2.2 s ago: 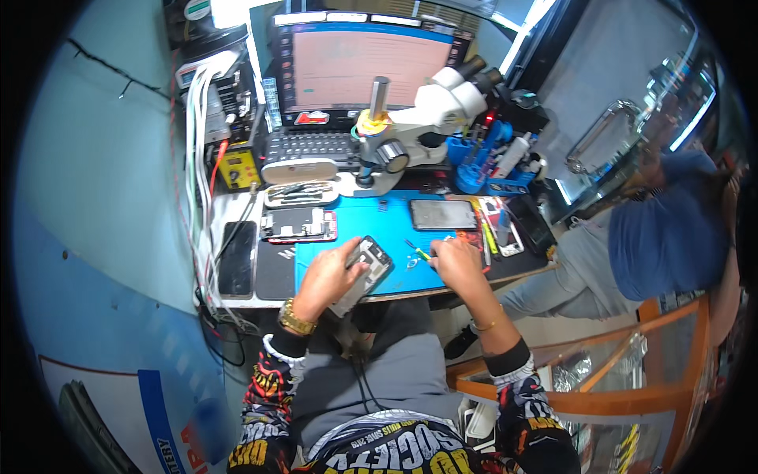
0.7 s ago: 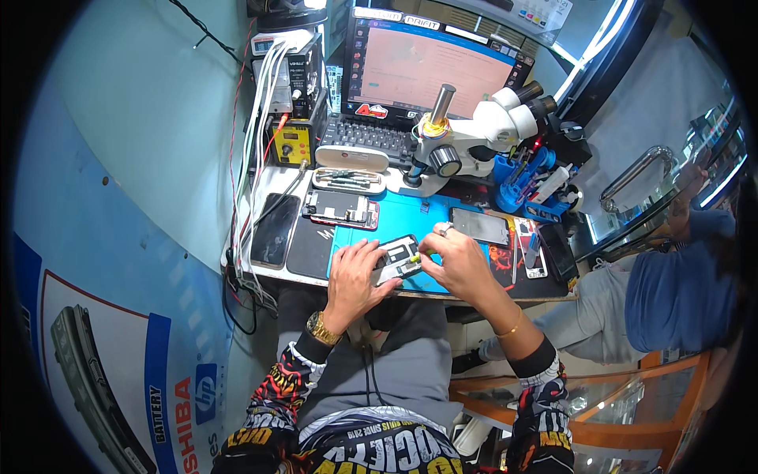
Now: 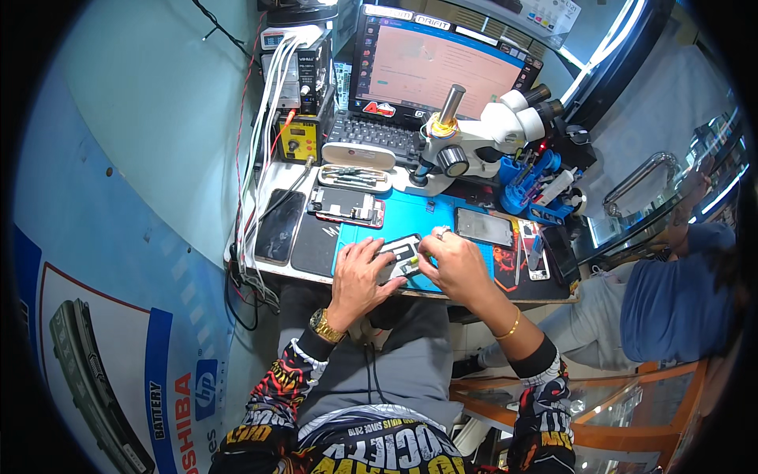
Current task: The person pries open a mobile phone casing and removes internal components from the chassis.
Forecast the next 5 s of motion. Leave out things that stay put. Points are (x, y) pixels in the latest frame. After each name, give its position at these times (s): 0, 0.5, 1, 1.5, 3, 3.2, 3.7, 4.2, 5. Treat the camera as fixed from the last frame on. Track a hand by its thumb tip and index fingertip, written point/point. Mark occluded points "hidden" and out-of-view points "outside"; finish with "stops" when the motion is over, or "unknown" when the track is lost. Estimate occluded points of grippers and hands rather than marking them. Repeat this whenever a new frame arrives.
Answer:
yellow-green precision screwdriver: (416, 262) (407, 263) hidden hidden (415, 254) (413, 253) (421, 247) (441, 249) (502, 233)
left hand: (403, 281)/(391, 257) (400, 282)/(400, 266) (412, 268)/(415, 251) (410, 263)/(413, 260) (402, 268)/(398, 246) (390, 271)/(397, 266) (394, 270)/(400, 262) (396, 262)/(393, 260) (392, 290)/(392, 245)
right hand: (421, 258)/(427, 253) (411, 262)/(416, 256) (410, 249)/(401, 229) (409, 248)/(394, 223) (419, 252)/(394, 220) (419, 249)/(399, 219) (421, 252)/(412, 237) (438, 249)/(438, 247) (503, 243)/(507, 236)

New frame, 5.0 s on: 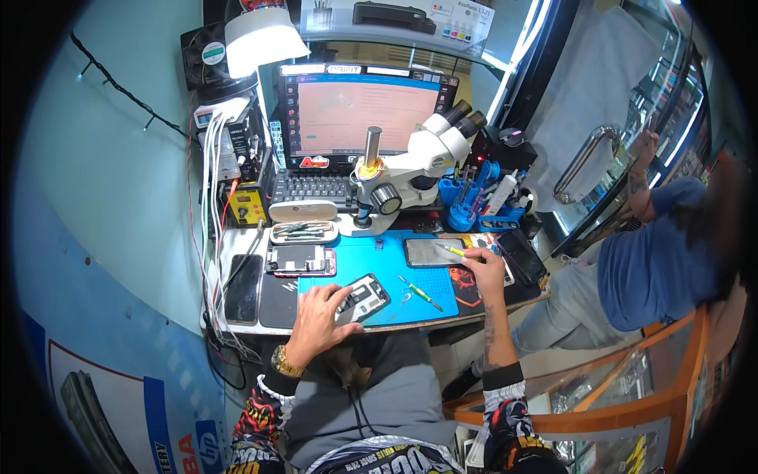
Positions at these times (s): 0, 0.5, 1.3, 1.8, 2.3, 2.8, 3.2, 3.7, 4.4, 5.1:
black and silver phone chassis: (358, 300) (360, 297) (356, 281) (356, 280) (356, 280) (355, 281) (328, 285) (347, 285) (357, 284) (356, 277)
yellow-green precision screwdriver: (457, 251) (442, 256) hidden hidden (445, 255) stops
green and yellow metal-tipped pry tool: (419, 293) (419, 293) (420, 276) (393, 246) (397, 256) (407, 258) (357, 286) (372, 315) (388, 243) (378, 228)
left hand: (358, 330)/(348, 289) (358, 323)/(347, 283) (381, 290)/(331, 260) (381, 290)/(332, 260) (380, 289)/(332, 261) (381, 289)/(337, 259) (351, 286)/(321, 267) (369, 285)/(327, 272) (376, 283)/(343, 265) (370, 279)/(350, 259)
right hand: (459, 260)/(461, 253) (443, 260)/(446, 249) (423, 272)/(418, 257) (379, 256)/(383, 242) (381, 264)/(387, 248) (377, 271)/(377, 256) (358, 290)/(353, 272) (368, 293)/(359, 278) (367, 262)/(369, 260) (361, 249)/(359, 250)

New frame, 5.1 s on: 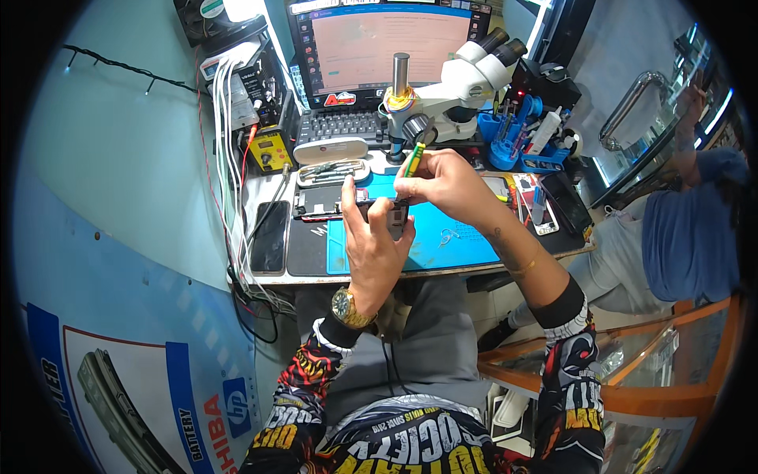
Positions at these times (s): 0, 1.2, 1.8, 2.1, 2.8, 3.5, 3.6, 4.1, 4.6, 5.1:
black and silver phone chassis: (392, 217) (408, 213) (408, 213) (395, 210) (375, 220) (383, 218) (383, 218) (386, 219) stops
green and yellow metal-tipped pry tool: (415, 161) (453, 167) (452, 167) (435, 166) (405, 178) (436, 224) (431, 233) (438, 195) (444, 229) (444, 214)
left hand: (407, 219)/(385, 197) (424, 228)/(370, 179) (422, 230)/(380, 178) (415, 222)/(398, 186) (401, 227)/(384, 205) (398, 226)/(384, 204) (397, 227)/(385, 205) (402, 226)/(388, 209) (394, 226)/(384, 211) (397, 228)/(384, 215)
right hand: (396, 185)/(395, 187) (435, 178)/(435, 184) (435, 180)/(432, 185) (413, 184)/(415, 183) (391, 201)/(391, 197) (404, 221)/(406, 212) (403, 225)/(406, 215) (408, 204)/(406, 203) (411, 223)/(412, 215) (414, 215)/(411, 210)

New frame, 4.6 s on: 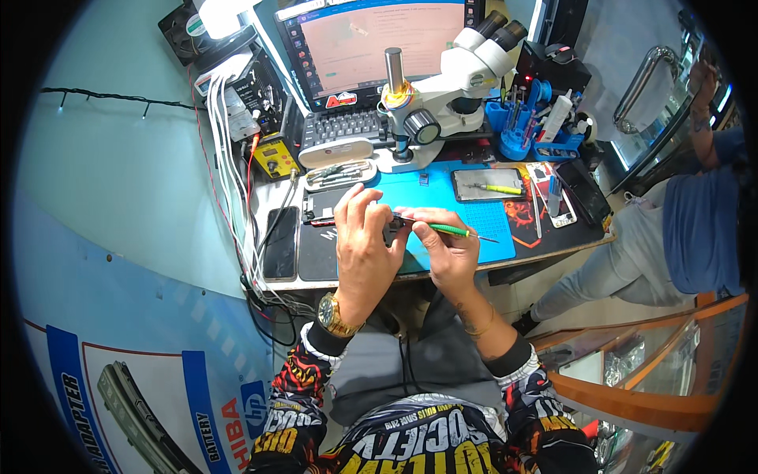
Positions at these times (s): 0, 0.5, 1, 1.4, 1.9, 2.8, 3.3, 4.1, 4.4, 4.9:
black and silver phone chassis: (392, 224) (390, 227) (381, 226) (380, 226) (371, 229) (351, 232) (357, 235) (354, 232) (354, 233) (374, 237)
green and yellow metal-tipped pry tool: (449, 230) (449, 213) (432, 205) (431, 235) (420, 203) (399, 251) (409, 234) (396, 259) (406, 238) (475, 224)
left hand: (399, 227)/(386, 215) (403, 230)/(386, 218) (392, 224)/(372, 215) (386, 225)/(372, 217) (382, 228)/(361, 221) (357, 214)/(339, 217) (352, 215)/(333, 217) (344, 208)/(325, 216) (344, 209)/(324, 217) (401, 228)/(370, 196)
right hand: (414, 225)/(414, 216) (417, 217)/(414, 211) (398, 214)/(395, 210) (397, 225)/(398, 217) (389, 216)/(385, 213) (372, 242)/(376, 234) (379, 238)/(382, 233) (377, 247)/(381, 242) (381, 240)/(385, 237) (435, 228)/(434, 224)

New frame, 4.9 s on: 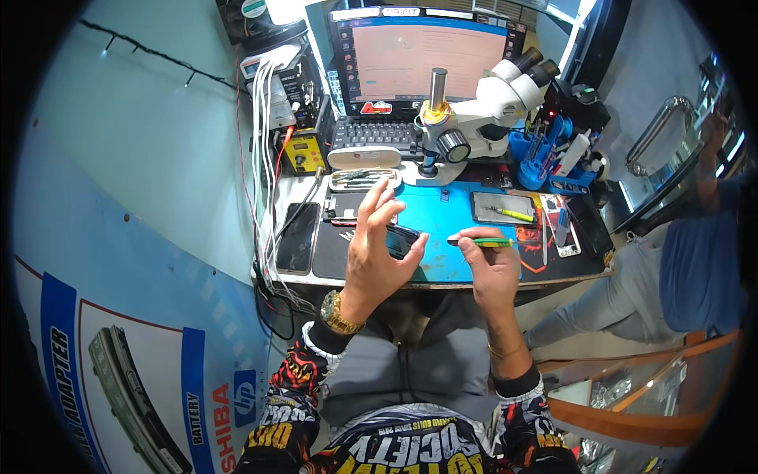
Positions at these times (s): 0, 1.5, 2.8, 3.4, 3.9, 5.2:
black and silver phone chassis: (398, 242) (434, 236) (427, 236) (425, 231) (442, 226) (418, 227)
green and yellow metal-tipped pry tool: (491, 242) (490, 217) (454, 272) (463, 211) (501, 175) (450, 203)
left hand: (423, 237)/(401, 202) (425, 241)/(420, 218) (421, 232)/(417, 218) (416, 227)/(410, 211) (431, 248)/(426, 223) (441, 230)/(395, 190)
right hand: (454, 241)/(454, 237) (463, 214)/(463, 208) (435, 244)/(432, 229) (436, 213)/(434, 205) (479, 185)/(477, 187) (422, 211)/(424, 204)

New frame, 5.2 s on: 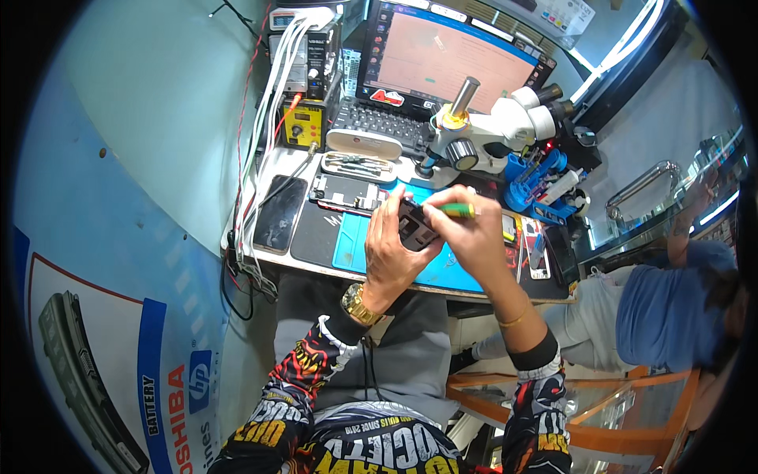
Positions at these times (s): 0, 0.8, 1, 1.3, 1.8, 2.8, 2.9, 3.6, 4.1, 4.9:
black and silver phone chassis: (416, 226) (403, 237) (404, 236) (415, 238) (428, 242) (419, 236) (418, 237) (434, 253) (432, 251) (445, 256)
green and yellow metal-tipped pry tool: (457, 210) (428, 293) (447, 236) (462, 211) (475, 210) (449, 279) (447, 279) (494, 218) (494, 254) (508, 233)
left hand: (436, 234)/(403, 185) (425, 236)/(398, 214) (432, 238)/(394, 209) (422, 246)/(409, 209) (432, 252)/(428, 226) (438, 239)/(414, 207) (438, 238)/(414, 207) (461, 260)/(445, 226) (456, 258)/(444, 224) (455, 269)/(451, 233)
right hand: (428, 212)/(431, 205) (412, 255)/(410, 239) (415, 237)/(415, 222) (431, 226)/(433, 220) (442, 229)/(447, 223) (430, 247)/(431, 233) (429, 247)/(429, 233) (463, 234)/(466, 229) (457, 247)/(464, 241) (475, 244)/(480, 239)

